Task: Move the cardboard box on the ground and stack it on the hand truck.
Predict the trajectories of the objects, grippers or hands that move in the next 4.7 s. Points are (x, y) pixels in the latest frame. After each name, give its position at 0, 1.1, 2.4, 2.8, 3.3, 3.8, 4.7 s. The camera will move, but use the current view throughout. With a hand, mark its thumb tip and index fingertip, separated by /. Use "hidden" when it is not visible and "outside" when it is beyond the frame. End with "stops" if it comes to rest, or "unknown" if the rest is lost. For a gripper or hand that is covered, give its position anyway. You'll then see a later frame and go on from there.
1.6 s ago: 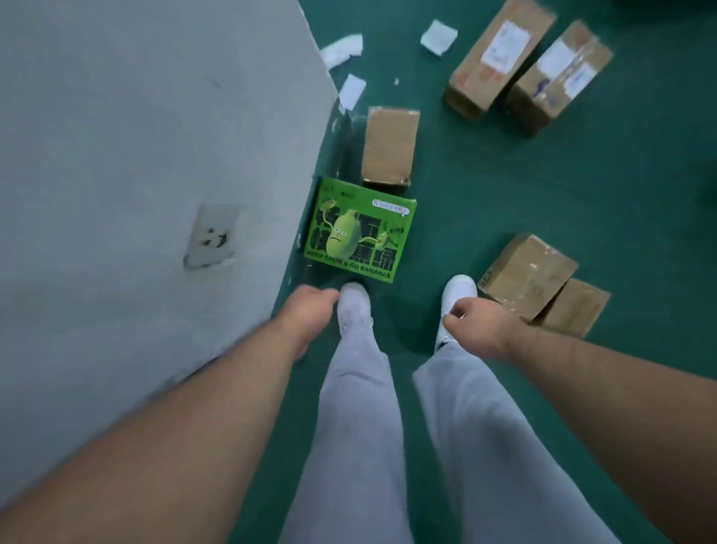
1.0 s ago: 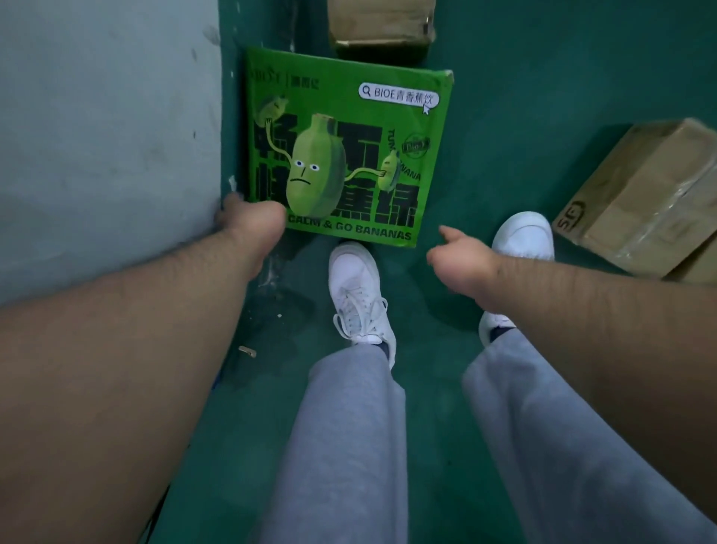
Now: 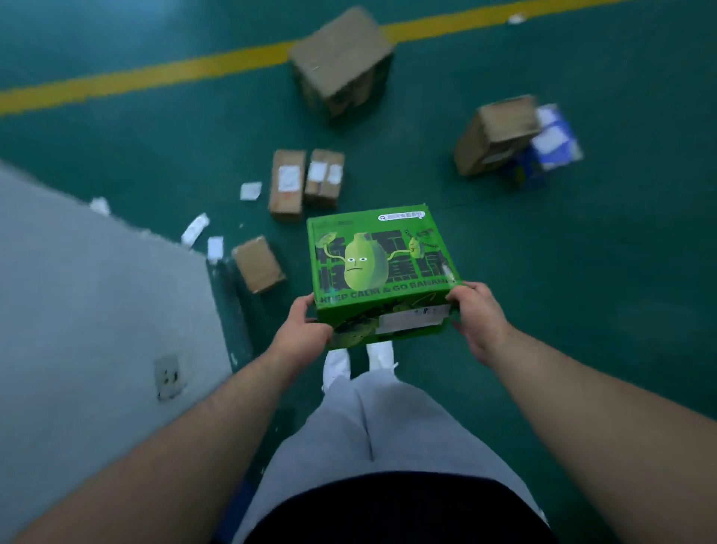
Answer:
green banana-print box: (381, 273) outside outside outside outside outside hidden
left hand: (325, 337)/(321, 296) outside outside outside outside outside outside
right hand: (449, 294)/(450, 290) outside outside outside outside outside outside

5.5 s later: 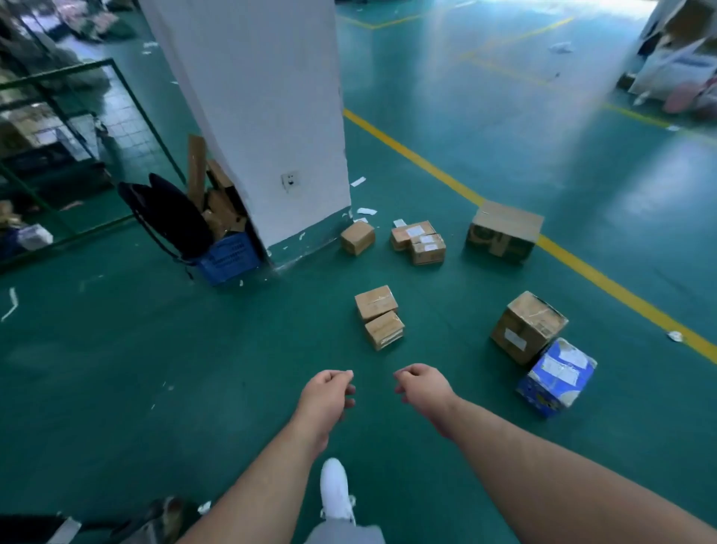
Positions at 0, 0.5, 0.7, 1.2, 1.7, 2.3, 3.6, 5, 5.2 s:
small taped cardboard box: (376, 303) (376, 303) (376, 303) (376, 303) (376, 303) (372, 302) (278, 323) hidden hidden
small narrow cardboard box: (385, 330) (385, 330) (385, 330) (385, 330) (385, 330) (383, 327) (307, 291) outside hidden
left hand: (349, 374)/(352, 382) (336, 278)/(336, 286) (353, 265)/(350, 273) (367, 273)/(360, 270) (369, 290)/(361, 284) (364, 299)/(359, 304) (265, 338)/(280, 347) unknown
right hand: (402, 378)/(394, 384) (395, 305)/(389, 310) (396, 285)/(391, 290) (400, 281)/(397, 286) (387, 313)/(387, 318) (380, 321)/(384, 331) (301, 270)/(312, 290) outside unknown

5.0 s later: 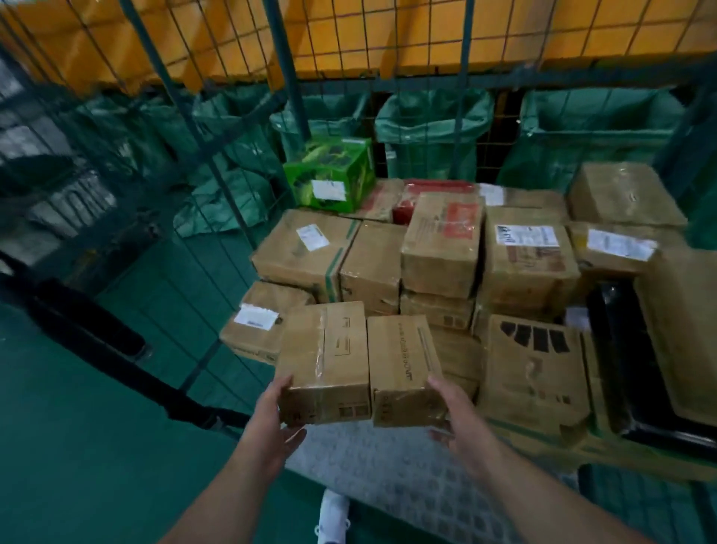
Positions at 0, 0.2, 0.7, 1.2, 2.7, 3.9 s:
small taped cardboard box: (325, 361) (300, 307) (268, 223) (285, 209) (282, 200) hidden
small narrow cardboard box: (403, 368) (367, 318) (314, 233) (324, 210) (317, 205) hidden
left hand: (294, 379)/(295, 385) (275, 313)/(279, 329) (248, 229)/(254, 238) (277, 226)/(272, 241) (275, 227)/(277, 243) unknown
right hand: (427, 376)/(423, 384) (381, 327)/(387, 337) (322, 241)/(331, 252) (336, 218)/(338, 224) (323, 216)/(334, 231) outside

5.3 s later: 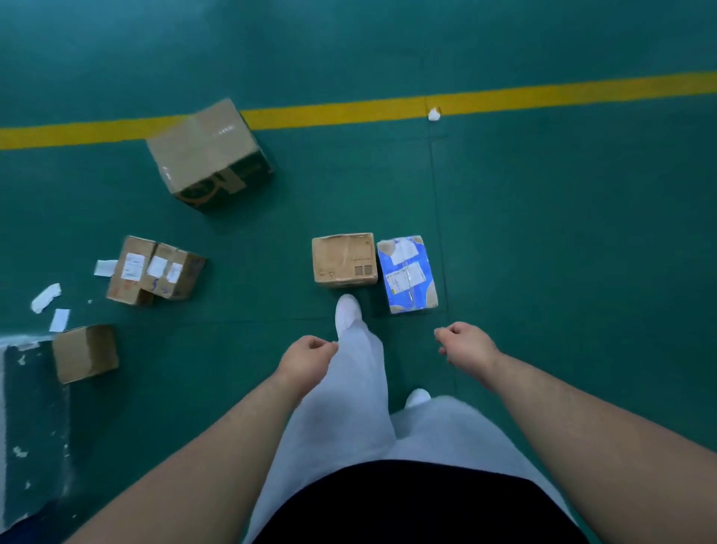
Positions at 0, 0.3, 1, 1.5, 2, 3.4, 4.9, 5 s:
medium cardboard box with QR codes: (344, 259) (344, 259) (343, 261) (354, 246) (422, 157) (384, 151) (439, 158) (439, 159)
blue mango box: (407, 274) (407, 274) (405, 272) (418, 268) (536, 168) (532, 94) (538, 153) (540, 160)
left hand: (335, 343)/(332, 353) (326, 252)/(318, 265) (331, 234)/(338, 245) (333, 228)/(343, 232) (409, 173)/(403, 196) (385, 191)/(384, 207) (425, 176)/(391, 171) (433, 173)/(404, 160)
right hand: (441, 332)/(442, 347) (403, 304)/(407, 313) (416, 263)/(425, 273) (442, 260)/(430, 269) (524, 183)/(500, 208) (446, 168)/(449, 181) (495, 149)/(515, 144) (510, 151)/(537, 152)

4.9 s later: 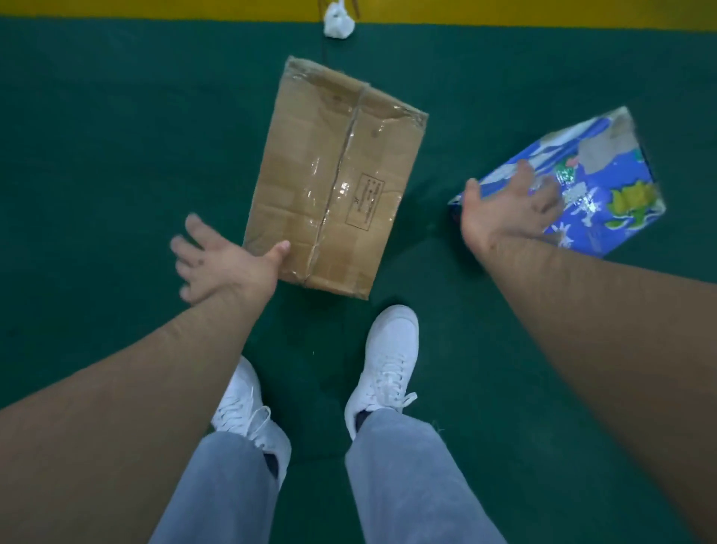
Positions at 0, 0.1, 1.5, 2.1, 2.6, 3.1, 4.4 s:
medium cardboard box with QR codes: (334, 179) (336, 180) (370, 218) hidden hidden hidden hidden
blue mango box: (571, 188) (566, 196) (501, 239) hidden hidden hidden hidden
left hand: (290, 243)/(193, 224) (312, 236)/(231, 189) (345, 223)/(340, 235) unknown
right hand: (476, 182)/(529, 167) (512, 186)/(572, 192) (564, 239)/(517, 257) unknown

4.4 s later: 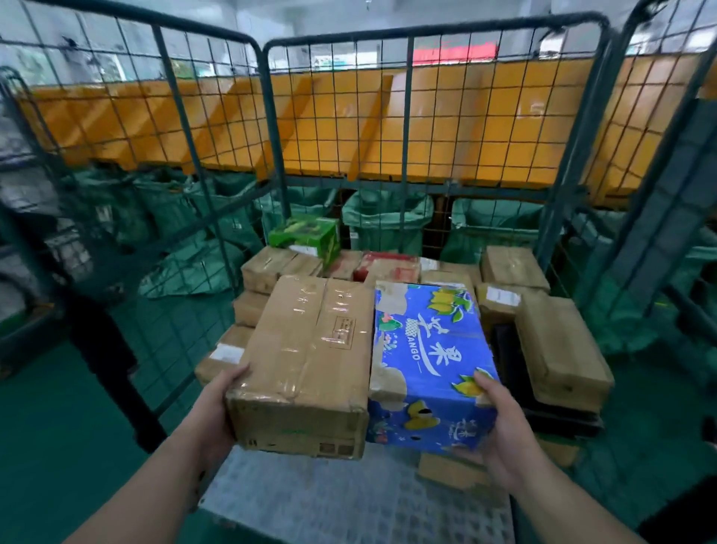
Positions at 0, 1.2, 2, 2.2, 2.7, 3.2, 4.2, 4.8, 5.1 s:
medium cardboard box with QR codes: (305, 362) (332, 238) (346, 249) (349, 247) stops
blue mango box: (431, 361) (385, 241) (393, 236) (394, 238) (389, 231) (390, 233) (413, 238) stops
left hand: (248, 363)/(268, 375) (302, 230)/(306, 240) (335, 249)/(325, 262) (332, 241)/(326, 260) (385, 234)/(382, 240) (386, 232)/(372, 240) (405, 286)/(395, 269) stops
right hand: (467, 376)/(457, 385) (396, 236)/(399, 252) (405, 224)/(405, 236) (411, 227)/(412, 237) (412, 221)/(409, 226) (399, 235)/(415, 228) (419, 256)/(436, 243) (439, 222)/(439, 242) (440, 222)/(446, 239)

